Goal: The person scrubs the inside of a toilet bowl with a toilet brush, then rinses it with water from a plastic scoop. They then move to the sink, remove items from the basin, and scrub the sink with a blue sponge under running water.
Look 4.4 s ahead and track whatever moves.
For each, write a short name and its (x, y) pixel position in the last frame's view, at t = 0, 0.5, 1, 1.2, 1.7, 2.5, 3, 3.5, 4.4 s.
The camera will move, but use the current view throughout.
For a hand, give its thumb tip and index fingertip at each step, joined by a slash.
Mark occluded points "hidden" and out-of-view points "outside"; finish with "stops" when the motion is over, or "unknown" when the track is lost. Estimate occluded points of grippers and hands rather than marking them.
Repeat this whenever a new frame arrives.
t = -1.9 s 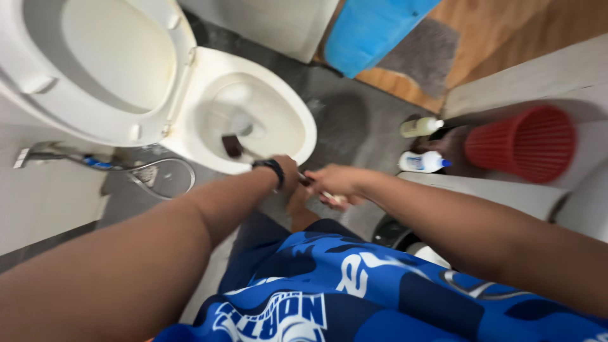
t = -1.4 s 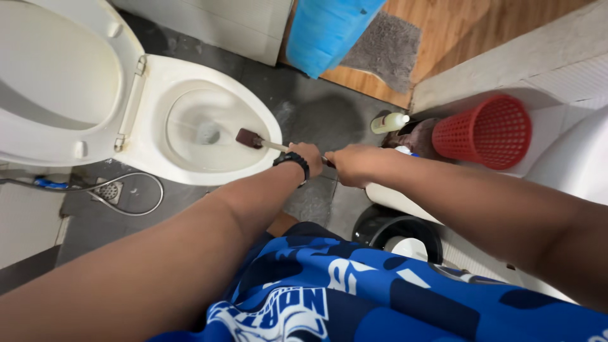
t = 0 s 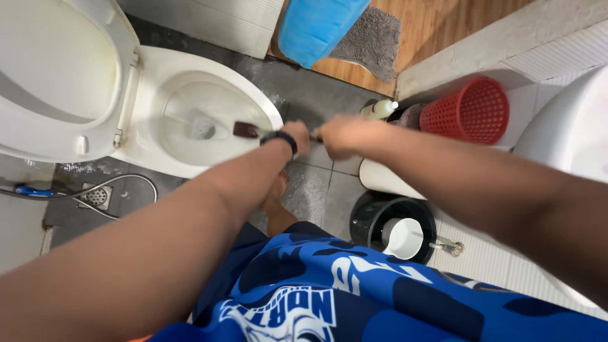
long-handled toilet brush: (275, 135) (301, 141) (245, 179) (257, 187) (250, 188) (200, 251) (183, 212) (169, 158) (196, 177)
left hand: (305, 142)/(298, 131) (332, 157)/(322, 150) (274, 193)/(271, 187) (275, 197)/(272, 191) (281, 211)/(277, 204) (228, 265)/(230, 235) (201, 253)/(213, 214) (161, 207)/(192, 179) (198, 230)/(221, 208)
right hand: (338, 148)/(314, 143) (349, 177)/(332, 164) (293, 206)/(289, 199) (294, 210)/(295, 207) (302, 259)/(289, 232) (224, 322)/(222, 299) (189, 272)/(192, 261) (163, 226)/(165, 214) (193, 257)/(200, 237)

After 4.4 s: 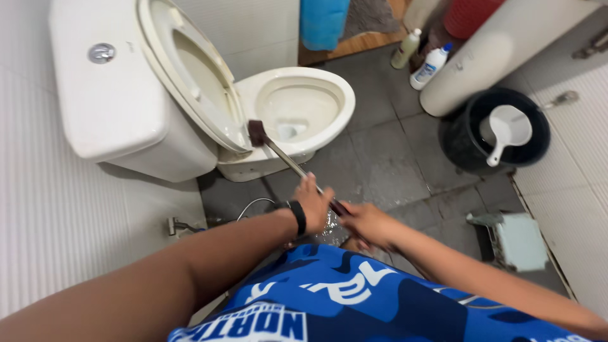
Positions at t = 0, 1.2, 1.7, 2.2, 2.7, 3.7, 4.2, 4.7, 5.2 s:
long-handled toilet brush: (300, 173) (371, 184) (393, 180) (364, 198) (375, 178) (410, 125) (414, 69) (395, 48) (326, 25)
left hand: (321, 216)/(326, 192) (362, 187)/(342, 174) (377, 183)/(359, 172) (351, 197)/(335, 190) (365, 178)/(347, 162) (397, 132)/(378, 125) (405, 81)/(375, 85) (395, 65)/(378, 71) (326, 39)/(316, 54)
right hand: (340, 220)/(332, 209) (435, 205)/(423, 190) (464, 202)/(446, 189) (435, 226)/(417, 209) (431, 209)/(421, 188) (493, 123)/(468, 113) (500, 40)/(474, 36) outside outside

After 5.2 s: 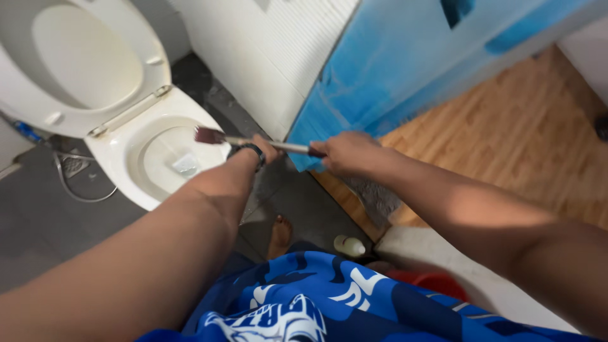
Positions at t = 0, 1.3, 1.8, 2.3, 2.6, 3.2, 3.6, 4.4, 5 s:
long-handled toilet brush: (279, 145) (224, 104) (211, 108) (207, 138) (198, 138) (186, 128) (182, 137) (188, 137) (200, 154)
left hand: (290, 155)/(279, 154) (233, 107)/(214, 102) (222, 114)/(197, 109) (209, 149)/(201, 150) (208, 156)/(201, 146) (198, 151)/(198, 144) (210, 152)/(208, 148) (210, 149)/(209, 147) (210, 168)/(209, 165)
right hand: (329, 163)/(317, 154) (260, 113)/(256, 114) (234, 103)/(229, 105) (233, 128)/(231, 132) (221, 146)/(220, 150) (217, 147)/(216, 149) (221, 138)/(219, 139) (225, 133)/(227, 138) (227, 156)/(233, 160)

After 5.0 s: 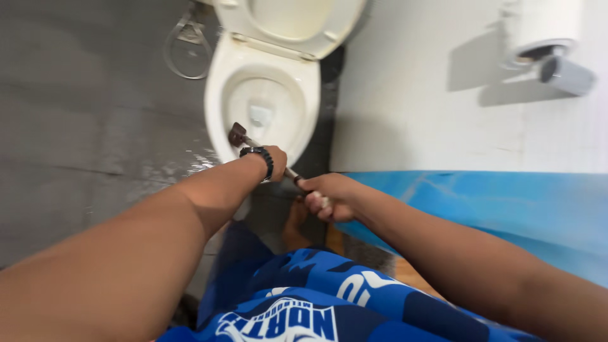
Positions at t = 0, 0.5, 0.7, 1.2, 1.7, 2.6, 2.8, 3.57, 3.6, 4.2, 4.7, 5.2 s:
long-handled toilet brush: (274, 161) (271, 152) (298, 166) (309, 198) (288, 208) (291, 165) (310, 166) (349, 184) (347, 186) (298, 172) (282, 156) (327, 154)
left hand: (278, 175)/(277, 168) (289, 173)/(288, 159) (304, 201)/(311, 176) (333, 229)/(330, 205) (316, 233)/(309, 224) (289, 197)/(300, 174) (284, 203)/(293, 178) (342, 219)/(344, 192) (339, 220)/(341, 192) (307, 200)/(309, 172) (287, 175)/(291, 162) (319, 169)/(320, 161)
right hand: (301, 183)/(306, 192) (301, 174)/(299, 182) (310, 191)/(310, 197) (334, 234)/(337, 235) (323, 238)/(319, 235) (303, 172)/(304, 173) (312, 186)/(315, 189) (360, 205)/(362, 211) (360, 208)/(363, 214) (308, 173)/(305, 173) (291, 167)/(293, 171) (333, 168)/(321, 167)

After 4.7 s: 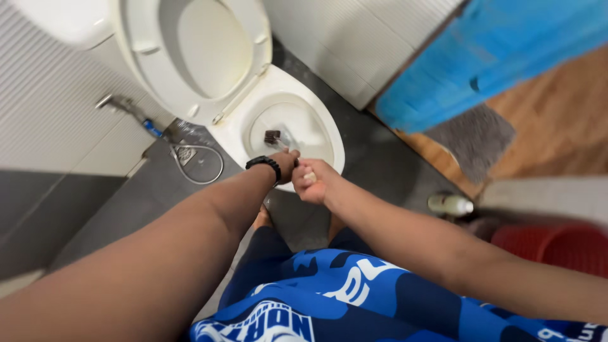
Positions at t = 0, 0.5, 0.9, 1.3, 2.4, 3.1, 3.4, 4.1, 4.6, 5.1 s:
long-handled toilet brush: (287, 154) (323, 133) (307, 175) (328, 168) (332, 150) (321, 153) (328, 161) (325, 160) (305, 168) (300, 174)
white plastic water scoop: hidden hidden hidden hidden (467, 340) (467, 340) (467, 340) (467, 340) (456, 273) (451, 262)
left hand: (299, 168)/(296, 156) (322, 150)/(320, 144) (317, 201)/(319, 191) (343, 181)/(339, 176) (336, 177)/(329, 165) (329, 169)/(330, 164) (332, 171)/(335, 161) (325, 174)/(329, 165) (309, 180)/(309, 172) (305, 177)/(307, 168)
right hand: (299, 157)/(302, 160) (334, 139)/(324, 143) (331, 223)/(336, 234) (358, 184)/(363, 188) (349, 200)/(346, 197) (369, 194)/(359, 196) (366, 203)/(361, 204) (398, 296)/(392, 298) (421, 262)/(418, 264) (431, 264)/(428, 269)

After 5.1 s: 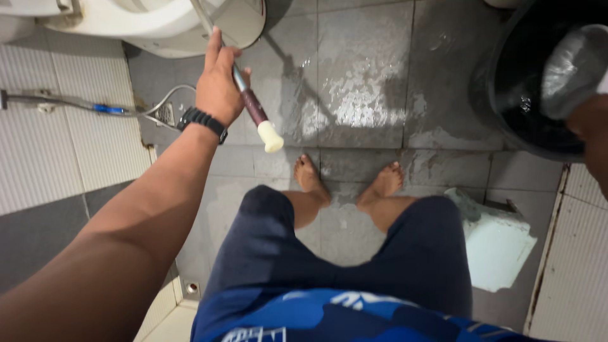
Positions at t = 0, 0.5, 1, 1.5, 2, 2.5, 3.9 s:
long-handled toilet brush: (232, 69) outside outside outside outside outside outside
white plastic water scoop: (579, 74) (558, 169) hidden hidden hidden hidden outside
left hand: (244, 70)/(236, 54) outside outside outside outside outside outside
right hand: (565, 99)/(561, 110) (523, 149)/(528, 163) (353, 108)/(360, 123) outside outside outside outside

